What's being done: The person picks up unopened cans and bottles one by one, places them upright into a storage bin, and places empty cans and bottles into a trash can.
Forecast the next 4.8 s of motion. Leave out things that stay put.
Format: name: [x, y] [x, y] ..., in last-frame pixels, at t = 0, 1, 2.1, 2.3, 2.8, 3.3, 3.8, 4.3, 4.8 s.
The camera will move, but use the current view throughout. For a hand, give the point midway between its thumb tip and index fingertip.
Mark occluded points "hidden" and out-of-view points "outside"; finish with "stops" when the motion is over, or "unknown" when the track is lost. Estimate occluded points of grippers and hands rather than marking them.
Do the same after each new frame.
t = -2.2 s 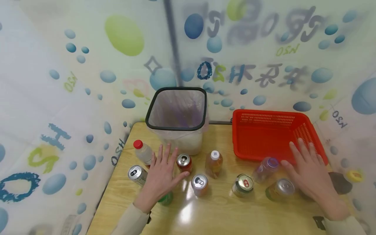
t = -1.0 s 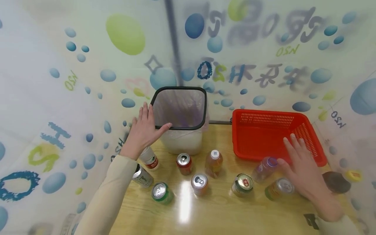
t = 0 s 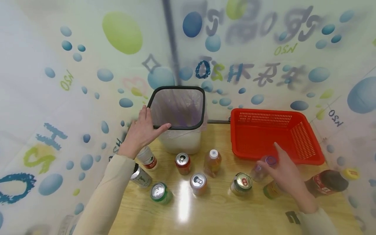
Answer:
clear purple plastic bottle: [263, 168] [266, 163] [228, 109] [210, 101] [185, 108] hidden hidden hidden hidden
right hand: [265, 152] [265, 157] [231, 102] [211, 94] [180, 99] [174, 102] [176, 101] [204, 117] [192, 173]

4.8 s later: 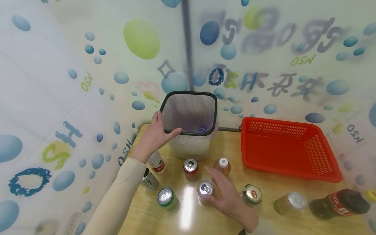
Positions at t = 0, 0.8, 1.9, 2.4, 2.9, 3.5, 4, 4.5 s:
orange soda can: [206, 192] [205, 192] [217, 175] [216, 148] [204, 118] [195, 116] [194, 116] hidden
right hand: [202, 180] [197, 190] [209, 172] [210, 146] [200, 115] [187, 114] stops

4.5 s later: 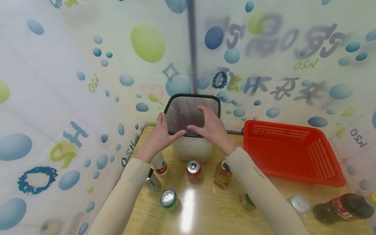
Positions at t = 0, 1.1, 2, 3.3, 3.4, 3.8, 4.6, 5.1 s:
right hand: [190, 117] [212, 118] [205, 158] [190, 167] [190, 167] [190, 167] [189, 170] [188, 170]

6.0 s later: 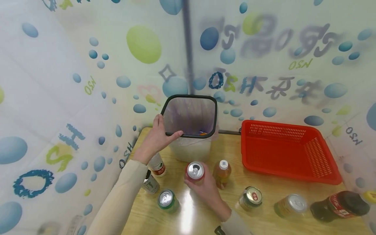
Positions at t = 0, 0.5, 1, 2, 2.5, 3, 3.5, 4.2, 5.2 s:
red soda can: [195, 173] [201, 166] [209, 142] [198, 110] [196, 114] [195, 126] hidden hidden hidden
right hand: [188, 172] [193, 165] [202, 140] [192, 110] [192, 114] [192, 115] [206, 111] [257, 133] [284, 159]

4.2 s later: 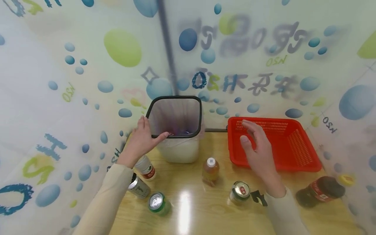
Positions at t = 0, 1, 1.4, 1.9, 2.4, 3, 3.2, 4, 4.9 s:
orange and green can: [275, 195] [275, 195] [275, 195] [275, 195] [275, 195] [276, 194] [277, 191] [286, 155] [286, 125]
left hand: [153, 125] [165, 130] [186, 149] [199, 167] [199, 172] [197, 174] stops
right hand: [238, 129] [266, 152] [275, 162] [279, 171] [273, 185] [268, 189] [269, 186] [283, 146] [284, 116]

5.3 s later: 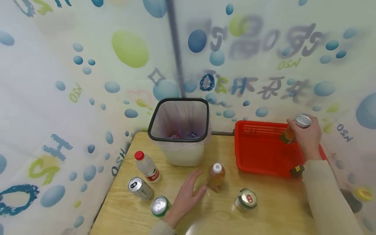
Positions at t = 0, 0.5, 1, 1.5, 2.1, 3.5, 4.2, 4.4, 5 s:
orange and green can: [296, 129] [292, 138] [293, 142] [292, 143] [296, 142] stops
amber tea bottle with white cap: [216, 177] [216, 177] [216, 177] [216, 177] [216, 177] [222, 172] stops
left hand: [200, 179] [200, 178] [201, 179] [203, 180] [207, 178] [220, 169] [215, 171] [212, 173] [211, 174]
right hand: [294, 119] [292, 132] [293, 137] [291, 128] [264, 154] [263, 169] [248, 185] [241, 193] [239, 195]

